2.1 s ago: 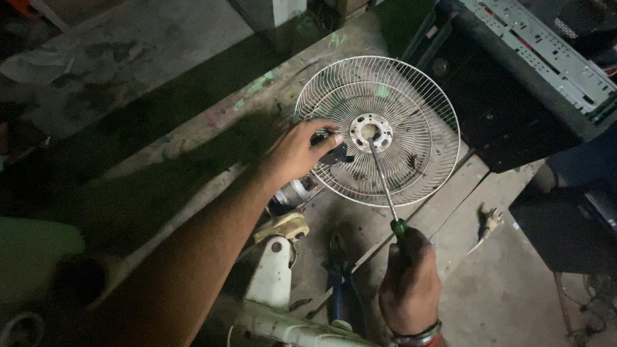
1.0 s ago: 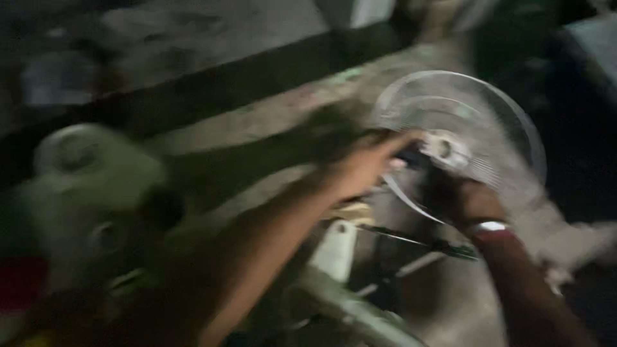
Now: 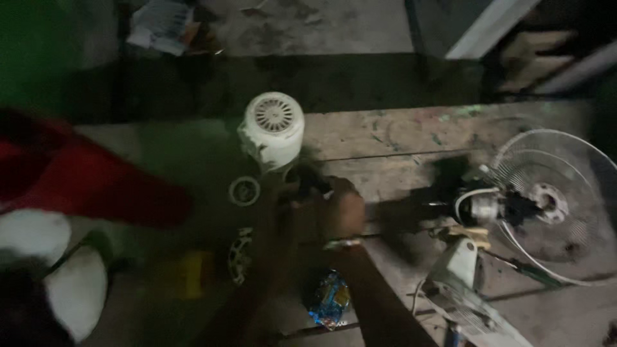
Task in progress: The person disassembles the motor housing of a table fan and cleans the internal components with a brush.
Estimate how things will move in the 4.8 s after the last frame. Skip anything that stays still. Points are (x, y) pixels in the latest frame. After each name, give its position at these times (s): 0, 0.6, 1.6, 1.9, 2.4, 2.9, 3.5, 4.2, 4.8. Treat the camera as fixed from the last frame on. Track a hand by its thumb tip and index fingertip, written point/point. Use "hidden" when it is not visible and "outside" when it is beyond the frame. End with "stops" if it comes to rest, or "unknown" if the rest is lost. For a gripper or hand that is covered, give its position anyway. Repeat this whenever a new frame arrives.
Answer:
metal fan motor: (480, 207) (480, 207) (484, 239) (470, 251) (476, 252) (491, 258) (482, 255) stops
black plastic switch housing: (521, 207) (521, 207) (573, 251) (575, 243) (518, 222) (523, 229) (512, 222) stops
left hand: (291, 209)/(288, 191) (396, 201)/(390, 188) (488, 264)/(499, 205) (468, 276)/(485, 219) (508, 229)/(473, 185) (518, 271)/(508, 196) (512, 260)/(492, 196) stops
right hand: (318, 191)/(324, 182) (452, 307)/(451, 296) (531, 260)/(584, 233) (565, 254)/(575, 226) (543, 242)/(549, 205) (507, 324)/(512, 314) (484, 282)/(483, 279) (491, 278)/(486, 281) (493, 270)/(485, 270)

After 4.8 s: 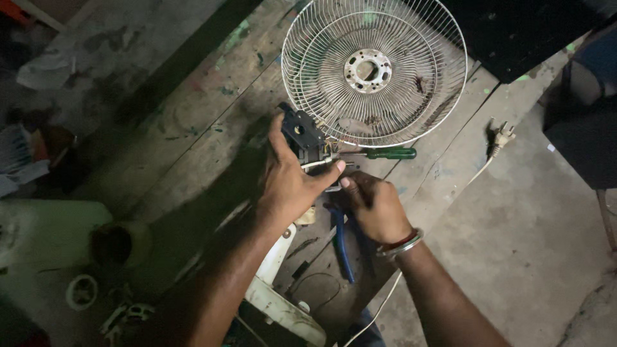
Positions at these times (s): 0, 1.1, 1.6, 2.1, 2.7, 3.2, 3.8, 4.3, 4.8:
metal fan motor: (321, 172) (322, 171) (324, 168) (322, 164) (318, 168) (312, 185) stops
black plastic switch housing: (302, 130) (293, 130) (291, 130) (287, 128) (289, 117) (294, 121) stops
long thin metal bolt: hidden (362, 180) (370, 176) (367, 167) (422, 152) (292, 230) (47, 266) hidden hidden
left hand: (342, 166)/(277, 109) (332, 164)/(272, 124) (332, 158)/(270, 112) (321, 162)/(273, 116) (312, 168)/(266, 118) (261, 245)/(271, 223) (56, 275)/(51, 262) (139, 221)/(125, 239) (313, 206)/(262, 152)
right hand: (344, 179)/(344, 180) (388, 187)/(391, 180) (396, 172)/(395, 171) (396, 155)/(397, 153) (430, 150)/(425, 150) (321, 221)/(313, 226) (120, 334)/(106, 314) (204, 303)/(201, 295) (360, 160)/(366, 144)

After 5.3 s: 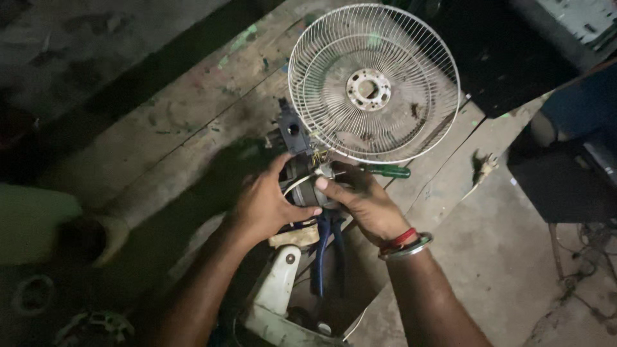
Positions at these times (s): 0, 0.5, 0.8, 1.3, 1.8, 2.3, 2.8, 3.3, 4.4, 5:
metal fan motor: (310, 183) (288, 197) (286, 197) (284, 194) (296, 204) (272, 237) (301, 229) (272, 201) (193, 170) (179, 200)
black plastic switch housing: (293, 130) (263, 146) (264, 146) (264, 163) (266, 186) (298, 305) (339, 335) (328, 318) (308, 287) (260, 324)
white plastic fan stand: (274, 297) (259, 308) (259, 307) (252, 309) (255, 317) (226, 346) (205, 319) (178, 284) (183, 275) (179, 298)
left hand: (317, 214)/(287, 152) (299, 226)/(277, 174) (299, 226)/(271, 167) (271, 212)/(275, 161) (281, 229)/(280, 190) (255, 285)/(247, 176) (280, 275)/(288, 158) (262, 255)/(271, 124) (210, 227)/(174, 96) (207, 259)/(150, 140)
right hand: (322, 185)/(326, 165) (296, 214)/(309, 167) (301, 213)/(308, 170) (295, 219)/(301, 176) (309, 240)/(319, 164) (401, 277)/(347, 184) (327, 268)/(343, 164) (309, 241)/(331, 145) (316, 199)/(303, 153) (281, 240)/(265, 225)

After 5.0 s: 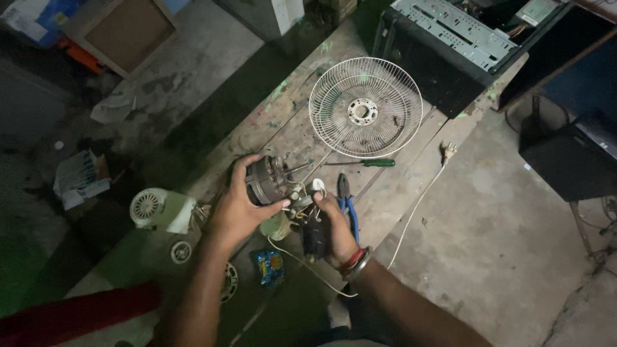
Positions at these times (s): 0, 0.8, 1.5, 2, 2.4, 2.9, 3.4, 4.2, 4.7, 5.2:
metal fan motor: (269, 180) (258, 206) (274, 194) (284, 189) (281, 186) (293, 181) (303, 183) (319, 185) (277, 199) (247, 209)
black plastic switch housing: (314, 237) (292, 254) (308, 245) (315, 246) (308, 245) (320, 239) (329, 238) (334, 242) (306, 245) (281, 246)
white plastic fan stand: (275, 227) (266, 233) (257, 240) (253, 232) (253, 232) (253, 232) (253, 232) hidden hidden hidden
left hand: (285, 205)/(255, 155) (262, 234)/(255, 176) (274, 222)/(269, 162) (242, 185)/(245, 178) (244, 179)/(245, 172) (254, 177)/(250, 167) (267, 175)/(251, 167) (291, 184)/(273, 170) (282, 235)/(268, 169) (253, 232)/(243, 181)
right hand: (318, 196)/(309, 194) (272, 238)/(292, 180) (274, 218)/(278, 172) (281, 214)/(284, 170) (279, 213)/(281, 169) (299, 204)/(299, 161) (315, 204)/(312, 162) (332, 205)/(320, 160) (279, 215)/(283, 182) (272, 204)/(277, 210)

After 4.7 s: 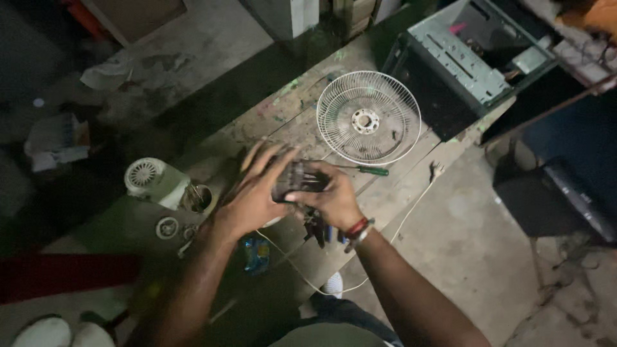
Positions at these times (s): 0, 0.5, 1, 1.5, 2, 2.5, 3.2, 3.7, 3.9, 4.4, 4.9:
metal fan motor: (294, 181) (261, 188) (272, 184) (280, 182) (280, 180) (278, 177) (281, 172) (301, 172) (310, 173) (308, 168) (277, 161)
black plastic switch housing: (314, 227) (287, 228) (294, 224) (301, 228) (300, 220) (297, 218) (297, 212) (319, 219) (328, 218) (330, 214) (289, 205)
white plastic fan stand: hidden hidden hidden hidden hidden hidden (277, 206) (286, 208) (290, 207) (296, 204) (307, 200)
left hand: (293, 215)/(293, 151) (262, 211)/(261, 161) (273, 208)/(276, 156) (280, 204)/(287, 157) (279, 207)/(288, 157) (278, 200)/(289, 153) (279, 197)/(290, 149) (298, 196)/(305, 147) (306, 193)/(314, 145) (306, 192)/(316, 146) (274, 186)/(289, 140)
right hand: (293, 197)/(300, 168) (287, 186)/(288, 193) (294, 187)/(295, 190) (304, 189)/(300, 194) (295, 182)/(297, 193) (291, 182)/(293, 192) (294, 176)/(297, 189) (311, 174)/(313, 180) (320, 173)/(322, 188) (318, 169)/(319, 178) (288, 170)/(289, 169)

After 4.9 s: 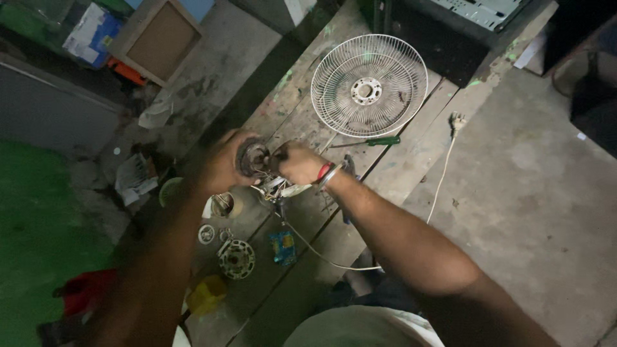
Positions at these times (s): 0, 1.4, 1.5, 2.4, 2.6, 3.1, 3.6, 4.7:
metal fan motor: (254, 158) (251, 156) (251, 156) (291, 139) (297, 122) (302, 120) (301, 129) (306, 131)
black plastic switch housing: (277, 199) (273, 200) (273, 199) (331, 162) (331, 150) (332, 118) (319, 108) (327, 115)
white plastic fan stand: (292, 190) (282, 189) (281, 188) (289, 192) (302, 185) (329, 182) (363, 169) (363, 169)
left hand: (255, 183)/(256, 135) (248, 182)/(256, 136) (250, 180)/(257, 134) (295, 163)/(285, 103) (303, 142)/(287, 95) (313, 120)/(282, 99) (310, 113)/(280, 92) (316, 114)/(271, 97)
right hand: (269, 164)/(273, 163) (269, 165)/(270, 169) (268, 165)/(269, 170) (308, 112)/(318, 123) (306, 93)/(314, 94) (325, 134)/(330, 142) (313, 154)/(314, 171) (317, 157)/(318, 163)

